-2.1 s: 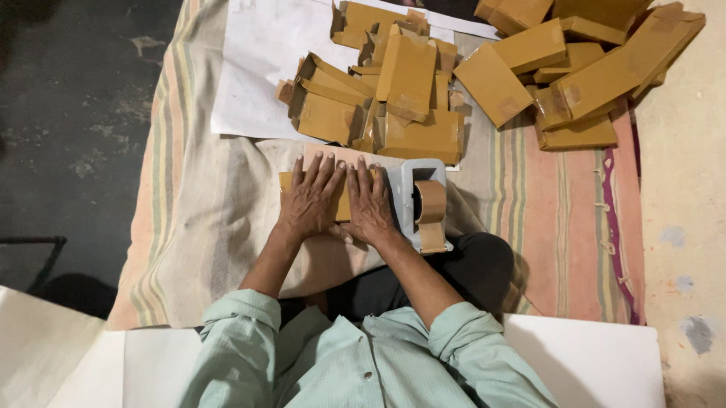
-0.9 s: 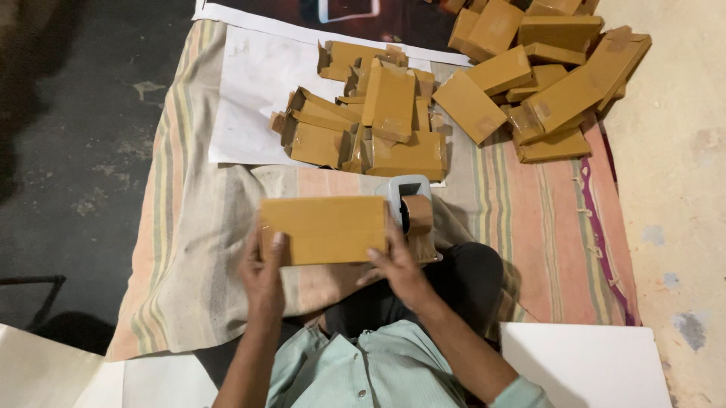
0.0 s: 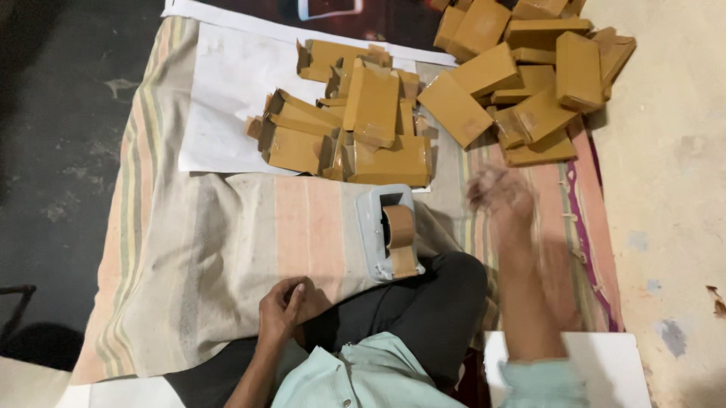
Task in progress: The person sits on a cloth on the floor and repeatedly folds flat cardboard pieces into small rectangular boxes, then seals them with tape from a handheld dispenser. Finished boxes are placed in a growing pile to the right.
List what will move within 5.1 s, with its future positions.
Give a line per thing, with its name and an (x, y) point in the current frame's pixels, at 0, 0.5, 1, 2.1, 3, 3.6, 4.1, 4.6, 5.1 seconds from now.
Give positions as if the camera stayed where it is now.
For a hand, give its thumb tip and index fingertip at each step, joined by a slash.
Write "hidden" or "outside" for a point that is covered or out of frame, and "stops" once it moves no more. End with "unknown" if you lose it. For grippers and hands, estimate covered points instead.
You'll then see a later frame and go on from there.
brown cardboard box with end flaps: (372, 102) (372, 102) (369, 117) (293, 258) (316, 251) (330, 271) (331, 297) (316, 305) (318, 316)
left hand: (301, 286)/(300, 280) (301, 278)/(312, 304) (305, 281)/(311, 308) (244, 276)/(262, 275) (300, 258)/(287, 256) (295, 304)/(299, 267) (299, 301)/(307, 288) (289, 275)/(272, 239) (272, 261)/(290, 249)
right hand: (491, 180)/(485, 174) (316, 286)/(315, 280) (391, 156)/(388, 155) (276, 351)/(249, 333) (331, 275)/(332, 261) (348, 278)/(338, 267) (373, 272)/(343, 303) (329, 274)/(349, 232) (339, 254)/(330, 249)

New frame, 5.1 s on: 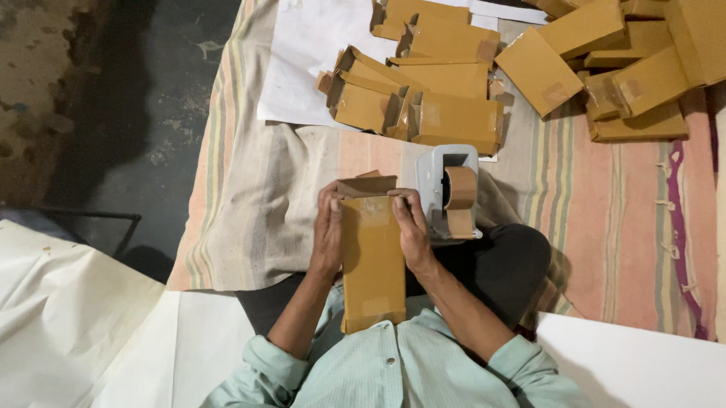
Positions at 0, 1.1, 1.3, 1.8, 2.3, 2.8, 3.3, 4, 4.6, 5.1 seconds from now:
brown cardboard box with end flaps: (372, 256) (373, 274) (374, 274) (361, 241) (382, 264) (385, 267) (381, 268) (381, 267) (381, 269) (380, 247)
strip of brown tape: hidden hidden hidden hidden (456, 225) (459, 224) (455, 261) (453, 265) (437, 274) (402, 266)
left hand: (333, 199)/(350, 192) (354, 205)/(365, 206) (369, 217)/(370, 213) (376, 213)/(381, 197) (418, 244)/(441, 223) (417, 248)/(440, 231) (411, 248)/(437, 229) (415, 247)/(439, 227) (416, 249)/(439, 218) (387, 256)/(363, 217)
right hand: (397, 201)/(388, 197) (392, 217)/(373, 202) (395, 220)/(391, 187) (475, 215)/(479, 204) (455, 214)/(459, 227) (462, 216)/(467, 230) (457, 254)/(453, 266) (455, 260)/(452, 272) (434, 270)/(440, 282) (407, 252)/(399, 260)

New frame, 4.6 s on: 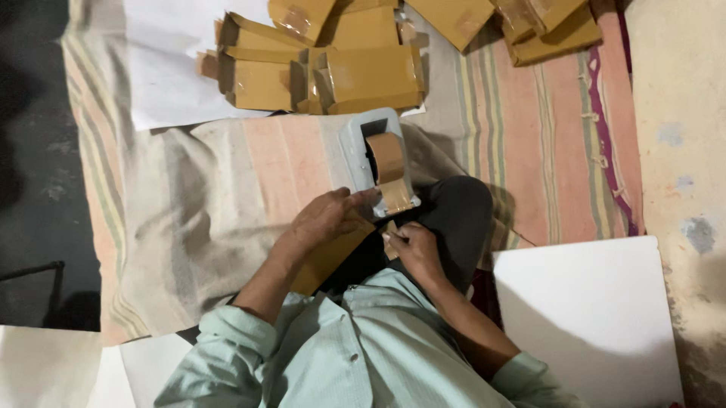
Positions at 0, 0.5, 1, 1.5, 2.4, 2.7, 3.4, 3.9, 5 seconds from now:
brown cardboard box with end flaps: (327, 257) (312, 245) (311, 248) (314, 248) (317, 251) (318, 253) (320, 256) (306, 271) (289, 277)
strip of brown tape: (391, 241) (346, 253) (343, 254) (344, 258) (342, 269) (341, 270) (332, 285) (320, 278) hidden
left hand: (360, 226)/(377, 188) (326, 248)/(279, 221) (324, 255)/(286, 230) (321, 263)/(289, 226) (327, 272)/(286, 244) (328, 271)/(293, 245) (319, 288)/(324, 248) (303, 284)/(320, 238) (284, 279)/(280, 226)
right hand: (387, 238)/(396, 248) (347, 238)/(341, 246) (334, 239)/(337, 250) (333, 243)/(336, 257) (334, 256)/(334, 268) (333, 259)/(337, 270) (327, 275)/(331, 282) (321, 271)/(318, 270) (279, 260)/(288, 230)

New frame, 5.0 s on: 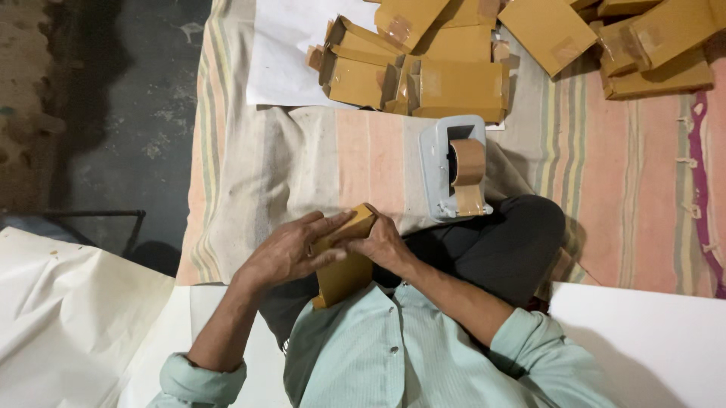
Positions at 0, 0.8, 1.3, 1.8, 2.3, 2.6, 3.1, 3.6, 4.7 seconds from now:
brown cardboard box with end flaps: (345, 258) (344, 190) (356, 191) (348, 180) (360, 190) (343, 200) (333, 204) stops
left hand: (343, 257)/(347, 209) (304, 177)/(282, 186) (356, 221)/(313, 163) (315, 223)/(319, 158) (377, 201)/(350, 157) (393, 166)/(375, 158) (384, 168)/(370, 166) (363, 160)/(358, 160) (369, 148)/(360, 157)
right hand: (337, 243)/(347, 218) (384, 199)/(408, 164) (396, 227)/(402, 208) (398, 225)/(423, 181) (387, 203)/(393, 193) (384, 204)/(399, 189) (393, 204)/(406, 187) (396, 206)/(392, 201) (378, 193)/(377, 200)

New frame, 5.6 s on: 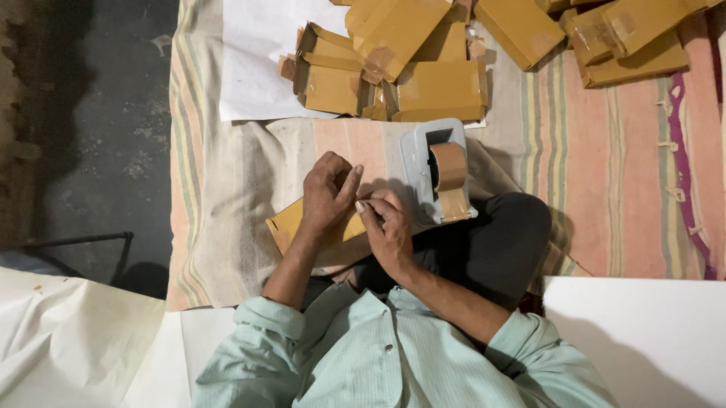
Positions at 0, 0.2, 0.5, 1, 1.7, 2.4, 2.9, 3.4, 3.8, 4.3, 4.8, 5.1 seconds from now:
brown cardboard box with end flaps: (315, 221) (315, 222) (316, 221) (315, 218) (326, 208) (332, 189) (334, 189) (335, 187) (336, 187) (337, 182) (332, 190) (339, 188)
left hand: (358, 169)/(346, 178) (352, 168)/(341, 183) (346, 169)/(340, 173) (349, 172)/(335, 181) (305, 214)/(256, 205) (311, 186)/(272, 166) (294, 160)/(290, 156) (304, 209)/(283, 191) (318, 217)/(309, 160) (316, 174)/(276, 158) (330, 203)/(284, 178) (342, 192)/(297, 149)
right hand: (360, 206)/(362, 206) (358, 204)/(359, 208) (357, 202)/(361, 212) (354, 212)/(353, 191) (364, 209)/(371, 187) (361, 190)/(364, 159) (351, 197)/(356, 160) (346, 212)/(365, 158) (358, 224)/(365, 163) (361, 169)/(388, 135) (360, 180)/(377, 142) (361, 178)/(376, 142)

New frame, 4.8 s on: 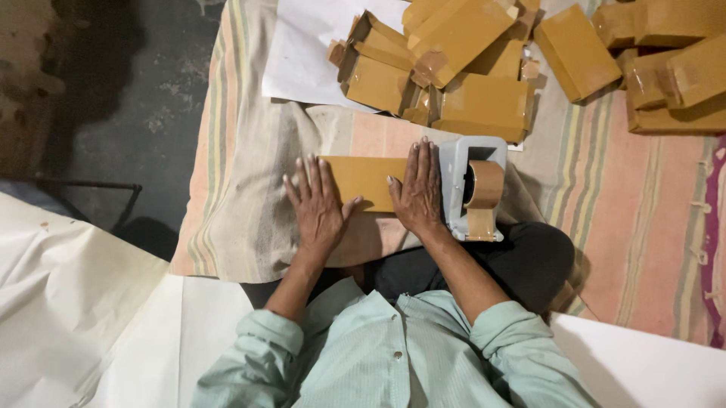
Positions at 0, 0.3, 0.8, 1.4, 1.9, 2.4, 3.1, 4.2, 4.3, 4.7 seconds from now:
brown cardboard box with end flaps: (362, 185) (370, 184) (370, 183) (367, 183) (375, 182) (372, 182) (373, 182) (424, 199) (482, 180) outside
left hand: (358, 198)/(318, 164) (373, 189)/(337, 138) (359, 222)/(353, 151) (356, 219)/(350, 156) (358, 220)/(350, 152) (357, 222)/(348, 154) (361, 219)/(351, 150) (329, 223)/(343, 191) (348, 224)/(357, 202) (350, 233)/(352, 222)
right hand: (391, 180)/(416, 146) (392, 178)/(416, 145) (367, 221)/(386, 153) (363, 223)/(377, 151) (365, 197)/(420, 157) (407, 184)/(422, 157) (408, 201)/(422, 181) (471, 229)/(465, 213) (521, 229)/(506, 215) outside/(687, 121)

